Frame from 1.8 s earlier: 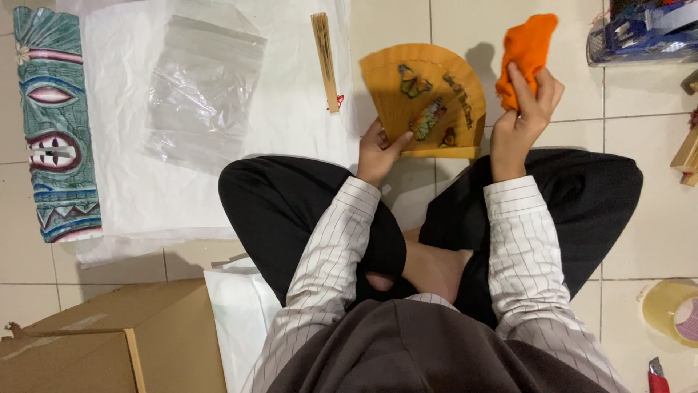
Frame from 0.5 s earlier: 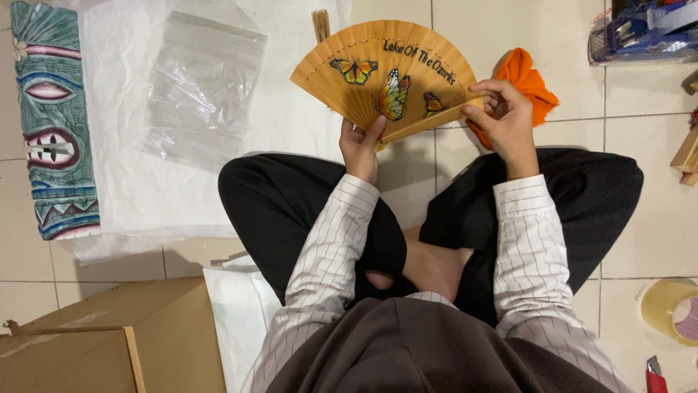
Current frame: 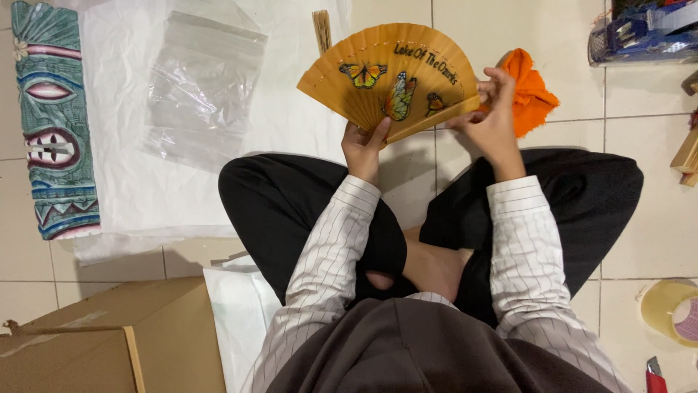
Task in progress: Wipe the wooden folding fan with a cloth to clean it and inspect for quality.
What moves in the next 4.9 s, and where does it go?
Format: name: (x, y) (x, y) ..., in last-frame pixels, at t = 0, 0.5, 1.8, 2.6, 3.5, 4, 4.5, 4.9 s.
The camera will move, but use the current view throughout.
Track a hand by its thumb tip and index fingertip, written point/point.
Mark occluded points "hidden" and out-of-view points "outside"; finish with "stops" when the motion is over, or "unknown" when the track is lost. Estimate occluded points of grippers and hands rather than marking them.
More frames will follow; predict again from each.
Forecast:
wooden folding fan with butterflies: (390, 81) (393, 79) (371, 74) (397, 85) (380, 84) (379, 88) (369, 91) (368, 81)
orange cloth: (526, 93) (526, 93) (405, 123) (471, 89) (498, 66) stops
left hand: (385, 119)/(369, 104) (390, 121)/(382, 115) (377, 115)/(362, 103) (399, 125)/(389, 113) (380, 121)/(373, 107) (380, 116)/(373, 108) (370, 117)/(362, 112) (367, 107)/(361, 104)
right hand: (449, 125)/(485, 71) (458, 98)/(479, 75) (412, 144)/(391, 133) (477, 113)/(459, 98) (516, 87)/(515, 72) (498, 104)/(491, 95) (483, 268)/(482, 275) (419, 284)/(430, 278)

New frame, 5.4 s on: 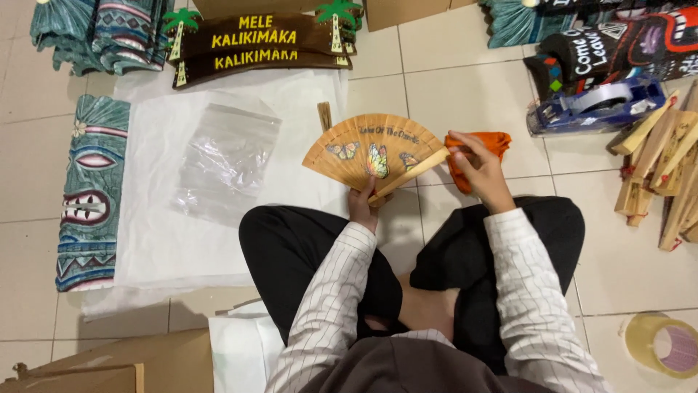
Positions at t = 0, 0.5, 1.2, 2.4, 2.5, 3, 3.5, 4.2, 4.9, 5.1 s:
wooden folding fan with butterflies: (375, 154) (376, 145) (386, 148) (400, 158) (399, 155) (378, 147) (383, 148) stops
left hand: (374, 175)/(369, 172) (374, 170)/(367, 164) (383, 175)/(376, 167) (397, 183)/(392, 178) (397, 182)/(392, 178) (370, 172)/(364, 165) (375, 173)/(369, 165) stops
right hand: (454, 152)/(450, 132) (459, 147)/(453, 141) (450, 157)/(458, 147) (445, 152)/(451, 143) (448, 150)/(451, 143) (446, 182)/(446, 147) (453, 185)/(455, 149) (454, 181)/(457, 158) stops

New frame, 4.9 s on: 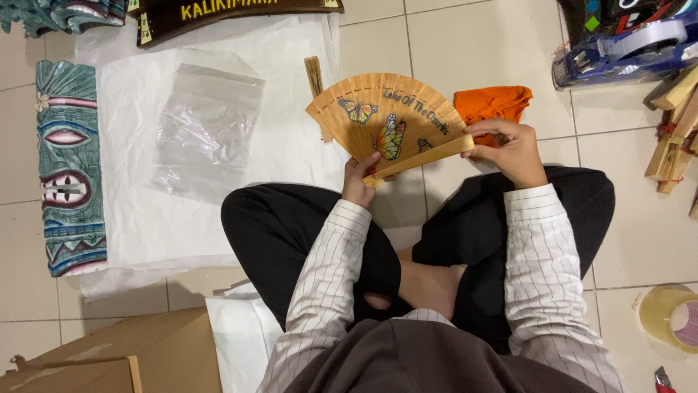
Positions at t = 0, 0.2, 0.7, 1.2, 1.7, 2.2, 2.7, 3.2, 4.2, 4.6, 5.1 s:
wooden folding fan with butterflies: (388, 124) (388, 124) (386, 123) (368, 116) (397, 127) (400, 131) (390, 123) (402, 131) (402, 127) (404, 129) (390, 121)
left hand: (379, 150)/(375, 144) (378, 150)/(374, 143) (381, 151)/(373, 141) (376, 147)/(368, 137) (405, 162)/(396, 156) (410, 158)/(388, 142) (404, 155)/(391, 148) (409, 161)/(397, 154) (405, 157)/(397, 157) (405, 161)/(394, 151) (394, 154)/(383, 145)
right hand: (460, 153)/(466, 128) (460, 154)/(466, 129) (457, 151)/(463, 125) (495, 103)/(502, 85) (455, 115)/(454, 109) (457, 116)/(459, 98) (462, 111)/(459, 96) (451, 132)/(464, 107) (450, 136)/(462, 121) (454, 125)/(459, 114) (494, 98)/(482, 91)

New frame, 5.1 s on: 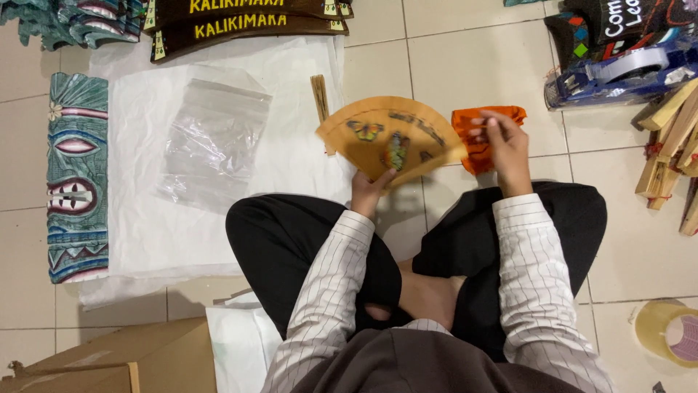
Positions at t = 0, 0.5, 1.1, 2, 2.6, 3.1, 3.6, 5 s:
wooden folding fan with butterflies: (390, 139) (387, 138) (367, 133) (399, 141) (406, 145) (394, 139) (386, 135) (376, 136)
orange cloth: (485, 133) (485, 133) (485, 133) (485, 133) (485, 133) (485, 133) (485, 133) (457, 121)
left hand: (394, 170)/(383, 161) (396, 172)/(383, 165) (379, 158)/(365, 151) (407, 165)/(389, 160) (405, 172)/(391, 160) (400, 169)/(387, 162) (394, 166)/(384, 156) (390, 163)/(381, 163)
right hand: (490, 119)/(479, 112) (454, 136)/(454, 126) (472, 127)/(466, 115) (447, 141)/(455, 136) (450, 141)/(452, 139) (452, 134)/(450, 133) (454, 153)/(456, 123) (459, 132)/(456, 128)

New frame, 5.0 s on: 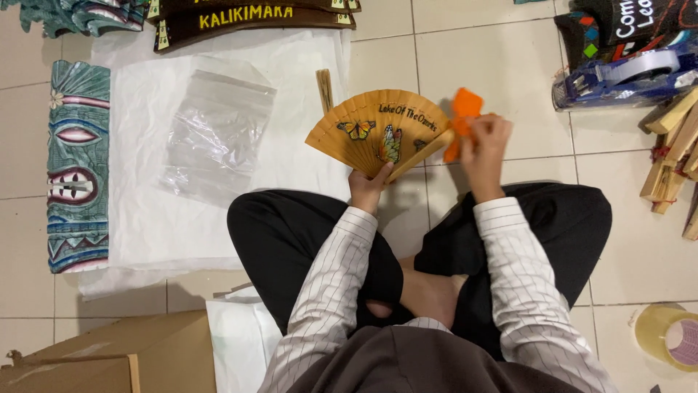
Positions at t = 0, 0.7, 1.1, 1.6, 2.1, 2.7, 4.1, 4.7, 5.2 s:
wooden folding fan with butterflies: (381, 133) (394, 137) (389, 133) (393, 137) (404, 138) (405, 140) (394, 140) (384, 135) (382, 135)
orange cloth: (464, 120) (463, 140) (497, 133) (496, 133) (496, 133) (496, 133) (485, 133) (425, 141) (444, 127)
left hand: (394, 161)/(384, 161) (407, 167)/(388, 162) (400, 163)/(381, 159) (401, 168)/(388, 162) (405, 164)/(387, 155) (405, 165)/(387, 155) (396, 167)/(378, 155) stops
right hand: (464, 132)/(462, 127) (456, 130)/(470, 127) (503, 119)/(512, 120) (452, 137)/(462, 116) (422, 150)/(444, 133) (450, 138)/(462, 132) (469, 148)/(487, 114) (421, 160)/(420, 144) (453, 142)/(444, 133)

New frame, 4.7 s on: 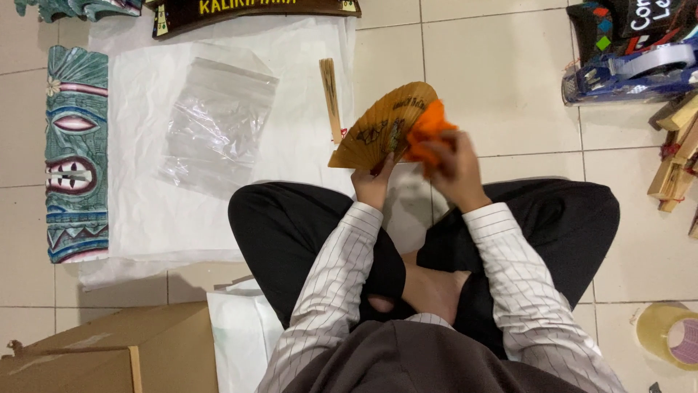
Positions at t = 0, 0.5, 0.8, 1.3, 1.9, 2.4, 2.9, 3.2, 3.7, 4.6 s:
wooden folding fan with butterflies: (387, 129) (385, 128) (386, 128) (403, 136) (414, 140) (389, 125) (410, 135) (412, 138) (412, 136) (421, 143)
orange cloth: (430, 135) (449, 121) (491, 116) (500, 124) stops
left hand: (393, 156)/(376, 149) (397, 159)/(378, 152) (396, 159)/(376, 150) (405, 162)/(385, 151) (419, 160)/(393, 152) (403, 155)/(392, 147) (410, 166)/(402, 160) (412, 170)/(405, 161) stops
right hand: (425, 155)/(424, 139) (458, 138)/(449, 127) (488, 129)/(496, 113) (457, 121)/(456, 115) (457, 123)/(456, 119) (463, 131)/(467, 106) (480, 168)/(483, 129) (482, 170)/(486, 136) (479, 166)/(485, 138) (467, 133)/(467, 129)

